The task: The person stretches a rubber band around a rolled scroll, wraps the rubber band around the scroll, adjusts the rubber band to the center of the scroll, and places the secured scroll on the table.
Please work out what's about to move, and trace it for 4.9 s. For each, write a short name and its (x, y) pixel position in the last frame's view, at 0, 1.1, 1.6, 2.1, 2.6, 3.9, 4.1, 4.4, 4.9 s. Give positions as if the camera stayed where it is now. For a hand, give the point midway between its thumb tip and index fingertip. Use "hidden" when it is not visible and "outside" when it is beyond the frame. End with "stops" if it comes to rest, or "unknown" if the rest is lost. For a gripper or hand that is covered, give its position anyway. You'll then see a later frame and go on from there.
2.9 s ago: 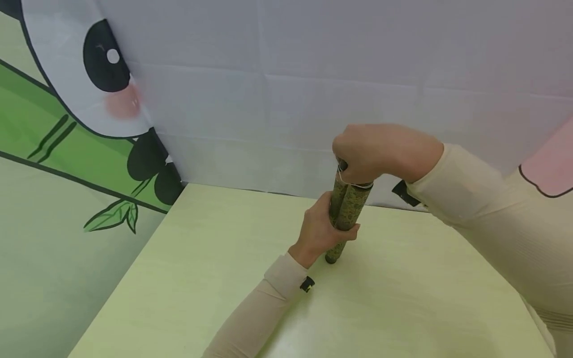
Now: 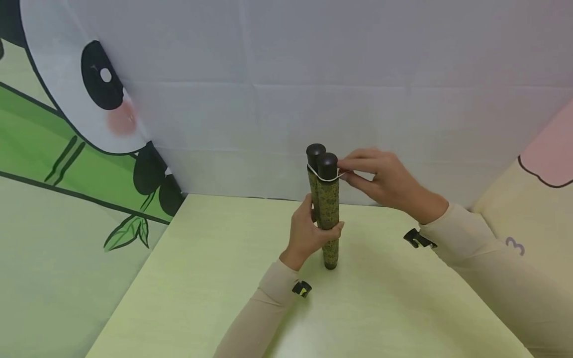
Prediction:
rolled green patterned scroll with black knobs: (327, 207) (336, 197) (340, 197) (334, 200) (327, 199) (336, 200) stops
thin white rubber band: (325, 177) (342, 171) (349, 173) (336, 178) (326, 180) (334, 180) (330, 180) (335, 183) (337, 186)
left hand: (326, 210) (336, 202) (339, 202) (333, 203) (327, 203) (337, 204) stops
right hand: (332, 174) (346, 165) (355, 183) (336, 194) (331, 195) (333, 149) (323, 151) (323, 157) (336, 167)

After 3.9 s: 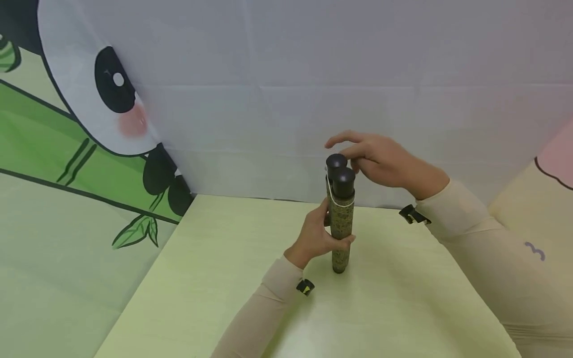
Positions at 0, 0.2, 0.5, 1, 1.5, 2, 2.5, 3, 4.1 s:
rolled green patterned scroll with black knobs: (340, 215) (337, 215) (341, 215) (341, 215) (350, 215) (351, 215) (353, 216) (356, 215) (352, 217)
thin white rubber band: (336, 196) (331, 196) (337, 199) (339, 201) (352, 202) (354, 201) (357, 198) (361, 190) (357, 193)
left hand: (341, 218) (339, 218) (341, 219) (342, 219) (348, 220) (348, 220) (350, 218) (337, 212) (348, 184)
right hand: (337, 163) (326, 165) (326, 171) (340, 181) (348, 181) (354, 190) (349, 200) (360, 189) (352, 174)

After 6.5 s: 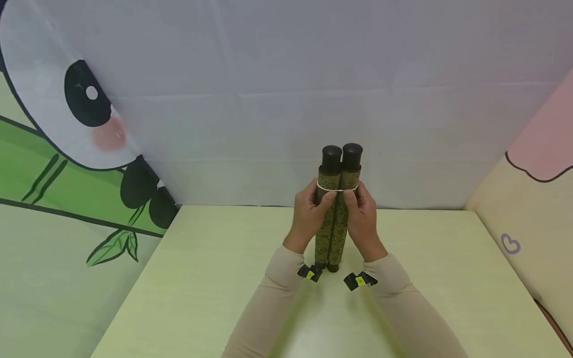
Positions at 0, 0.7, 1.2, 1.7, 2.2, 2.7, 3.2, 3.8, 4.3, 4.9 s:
thin white rubber band: (338, 190) (336, 188) (335, 190) (335, 192) (335, 193) (333, 196) (333, 200) stops
left hand: (326, 189) (325, 188) (326, 181) (324, 186) (324, 190) (323, 194) (321, 199) (320, 200) (320, 187) (329, 191)
right hand: (336, 183) (335, 178) (330, 173) (329, 178) (331, 181) (329, 189) (330, 191) (329, 196) (331, 184) (332, 185)

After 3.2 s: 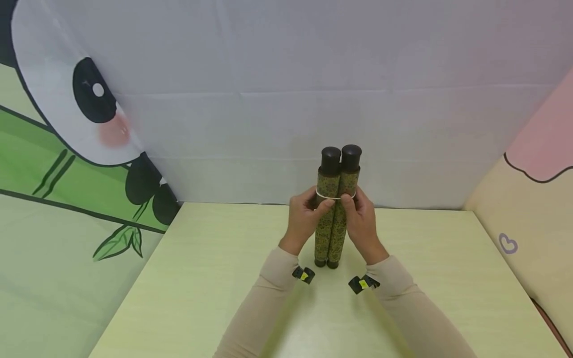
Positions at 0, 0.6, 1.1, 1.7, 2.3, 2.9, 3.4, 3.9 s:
left hand: (324, 197) (323, 198) (323, 185) (331, 189) (328, 196) stops

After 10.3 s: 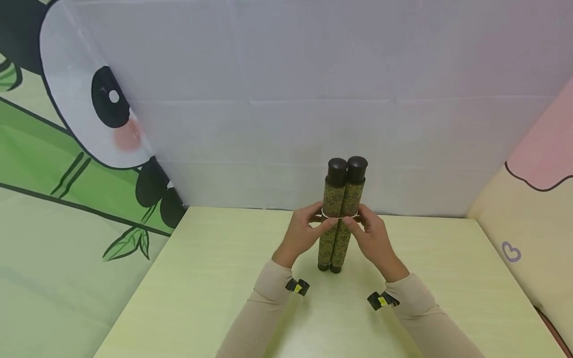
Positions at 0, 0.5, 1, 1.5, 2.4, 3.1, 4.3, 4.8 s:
rolled green patterned scroll with black knobs: (338, 215) (339, 214) (338, 213) (337, 213) (337, 213) (342, 203) (337, 211) (335, 217)
left hand: (329, 210) (330, 207) (328, 211) (328, 211) (327, 211) (335, 197) (328, 211) (326, 217)
right hand: (335, 210) (336, 206) (334, 210) (335, 210) (334, 212) (340, 196) (335, 212) (334, 216)

